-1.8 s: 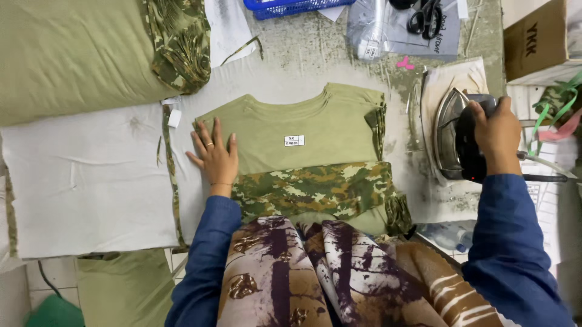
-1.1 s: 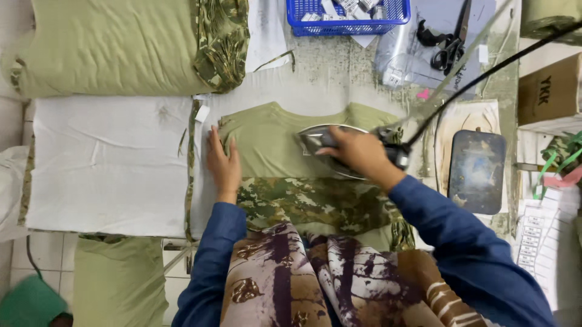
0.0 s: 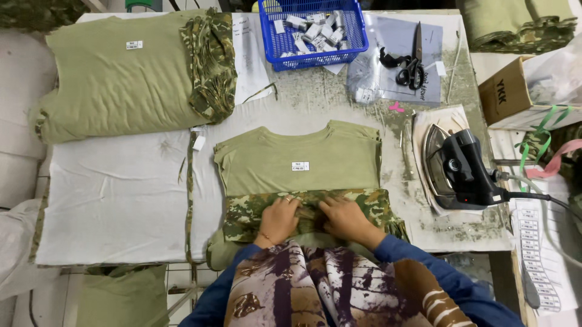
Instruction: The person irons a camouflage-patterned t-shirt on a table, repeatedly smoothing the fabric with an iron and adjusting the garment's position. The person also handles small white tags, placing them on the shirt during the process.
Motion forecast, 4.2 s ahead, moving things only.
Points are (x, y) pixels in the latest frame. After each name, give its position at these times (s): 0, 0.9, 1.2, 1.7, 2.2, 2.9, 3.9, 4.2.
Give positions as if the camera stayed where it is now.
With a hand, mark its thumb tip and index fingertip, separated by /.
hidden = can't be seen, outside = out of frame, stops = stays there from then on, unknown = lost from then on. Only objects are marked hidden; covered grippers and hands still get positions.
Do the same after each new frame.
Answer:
green camouflage shirt panel: (307, 214) (303, 164) (300, 170) stops
small white tag: hidden hidden hidden (346, 131) (312, 181) (302, 165) stops
left hand: (296, 219)/(296, 208) (281, 167)/(275, 149) (282, 166)/(275, 149) (282, 153)/(273, 141) (307, 180)/(309, 176) (291, 170)/(265, 148) (285, 168)/(269, 150) (245, 162)/(229, 149)
right hand: (325, 226)/(321, 207) (352, 134)/(360, 110) (366, 98)/(368, 93) (340, 133)/(345, 126) (314, 182)/(316, 177) (309, 171)/(324, 161) (333, 161)/(345, 150) (458, 136)/(477, 140)

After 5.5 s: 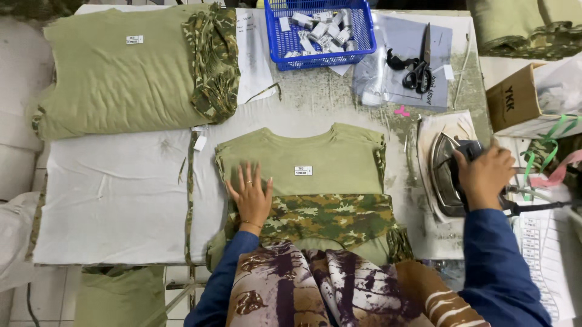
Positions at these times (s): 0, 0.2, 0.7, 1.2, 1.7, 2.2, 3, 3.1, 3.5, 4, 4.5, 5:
green camouflage shirt panel: hidden (313, 220) (313, 212) (318, 173) (320, 160) stops
small white tag: hidden hidden hidden hidden hidden hidden (339, 143) (312, 167) (307, 173) stops
left hand: (272, 181)/(259, 163) (309, 200)/(306, 190) (283, 221)/(287, 213) (256, 146)/(249, 140) (267, 159)/(248, 143) (265, 159)/(248, 143) (310, 172)/(306, 162) (313, 173)/(310, 177) (303, 178)/(293, 169) (300, 177)/(274, 151) (300, 176)/(274, 152) (288, 171)/(269, 153)
right hand: (454, 150)/(497, 140) (327, 211)/(334, 196) (350, 223)/(350, 209) (367, 145)/(369, 138) (375, 97)/(376, 92) (383, 104)/(379, 104) (336, 141)/(336, 134) (309, 164)/(310, 160) (314, 173)/(316, 168) (318, 174)/(330, 169) (318, 175)/(330, 170) (356, 166)/(365, 158)

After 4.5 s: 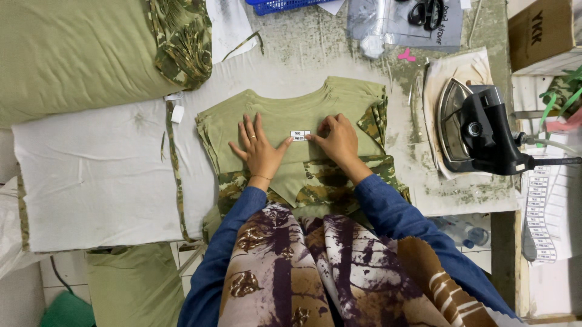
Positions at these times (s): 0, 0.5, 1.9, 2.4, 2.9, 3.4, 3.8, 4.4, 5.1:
green camouflage shirt panel: hidden hidden (301, 186) (287, 169) (296, 160) (297, 150) stops
small white tag: hidden hidden hidden hidden hidden hidden hidden (383, 33) (301, 150)
left hand: (290, 140)/(258, 116) (276, 136)/(253, 118) (296, 173)/(292, 167) (219, 121)/(223, 128) (243, 118)/(235, 116) (244, 110)/(239, 97) (238, 123)/(220, 104) (224, 133)/(216, 121) (299, 147)/(296, 139)
right hand: (310, 138)/(323, 131) (351, 125)/(362, 114) (461, 96)/(481, 93) (339, 157)/(338, 144) (347, 120)/(354, 116) (348, 101)/(352, 92) (371, 48)/(380, 39) (381, 33)/(395, 35) (306, 154)/(304, 147)

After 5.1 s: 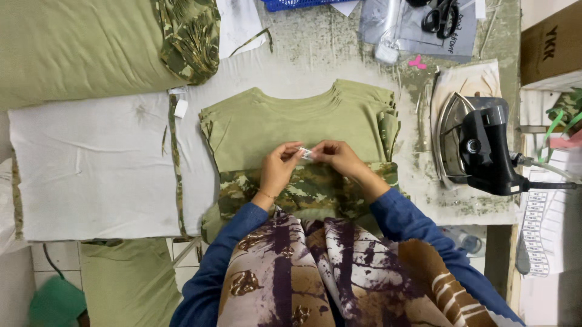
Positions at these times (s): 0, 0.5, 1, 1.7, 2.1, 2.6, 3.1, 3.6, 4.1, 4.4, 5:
black steam iron: (478, 145) (478, 145) (478, 145) (478, 145) (475, 145) (299, 144) (475, 143) (482, 147) stops
green camouflage shirt panel: hidden hidden hidden hidden hidden hidden hidden (308, 192) (308, 187) (309, 180) (306, 155)
small white tag: (306, 153) (305, 141) (306, 140) (306, 140) (304, 140) (304, 140) (304, 140) (304, 140) (304, 140) (304, 140) hidden
left hand: (305, 152)/(303, 142) (294, 146)/(262, 117) (294, 146)/(259, 116) (296, 147)/(265, 114) (194, 138)/(168, 127) (208, 126)/(190, 116) (283, 178)/(284, 171) (315, 192)/(311, 179) (278, 192)/(285, 183) (276, 187)/(281, 177) (261, 113)/(251, 112)
right hand: (311, 158)/(310, 151) (315, 144)/(330, 136) (316, 142)/(332, 135) (316, 143)/(332, 136) (480, 110)/(499, 114) (270, 166)/(269, 139) (468, 108)/(492, 111) (327, 182)/(327, 186) (324, 196)/(334, 180) (355, 170)/(348, 164) (364, 115)/(365, 111)

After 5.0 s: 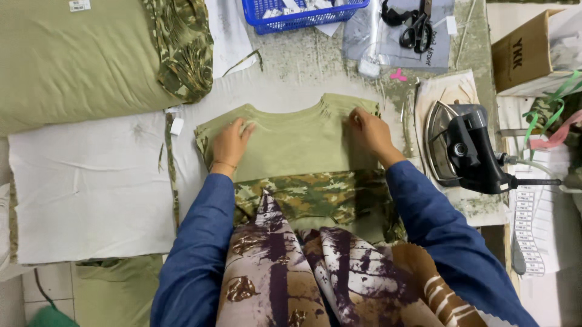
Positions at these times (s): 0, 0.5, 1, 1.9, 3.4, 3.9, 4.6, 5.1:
black steam iron: (463, 148) (463, 148) (463, 148) (463, 148) (463, 148) (463, 148) (458, 141) (317, 154)
left hand: (253, 126)/(243, 126) (285, 168)/(280, 143) (213, 150)/(197, 138) (295, 153)/(284, 132) (285, 154)/(265, 130) (283, 155)/(250, 129) (233, 154)/(222, 141) (219, 180)/(226, 174)
right hand: (351, 123)/(352, 120) (336, 127)/(336, 115) (375, 60)/(375, 62) (318, 145)/(317, 146) (302, 155)/(305, 146) (303, 153)/(317, 143) (455, 115)/(489, 114) (292, 170)/(295, 144)

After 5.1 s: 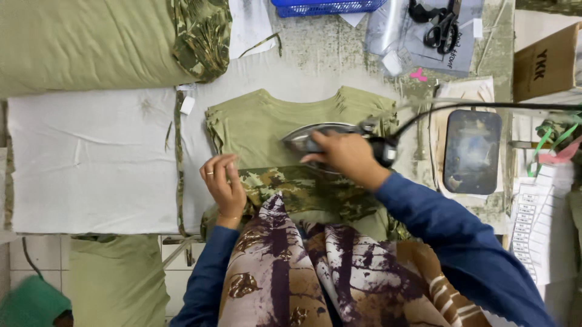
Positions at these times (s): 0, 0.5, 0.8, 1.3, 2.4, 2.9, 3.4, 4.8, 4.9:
black steam iron: (335, 148) (428, 136) (470, 153) (477, 153) stops
green camouflage shirt panel: hidden hidden hidden (311, 185) (308, 161) (307, 163) (306, 158) stops
small white tag: hidden hidden hidden hidden hidden hidden (368, 102) (309, 139) (309, 138)
left hand: (231, 164)/(238, 159) (236, 191)/(257, 190) (255, 181)/(271, 183) (302, 179)/(303, 172) (303, 157)/(303, 134) (350, 182)/(344, 176) (335, 154)/(333, 126) (297, 145)/(273, 116) (296, 143)/(268, 115)
right hand: (306, 162)/(312, 136) (417, 103)/(439, 102) (457, 125)/(509, 116) (320, 189)/(330, 177) (328, 165)/(337, 136) (389, 71)/(401, 63) (367, 101)/(364, 96) (318, 143)/(327, 137) (321, 143)/(336, 133)

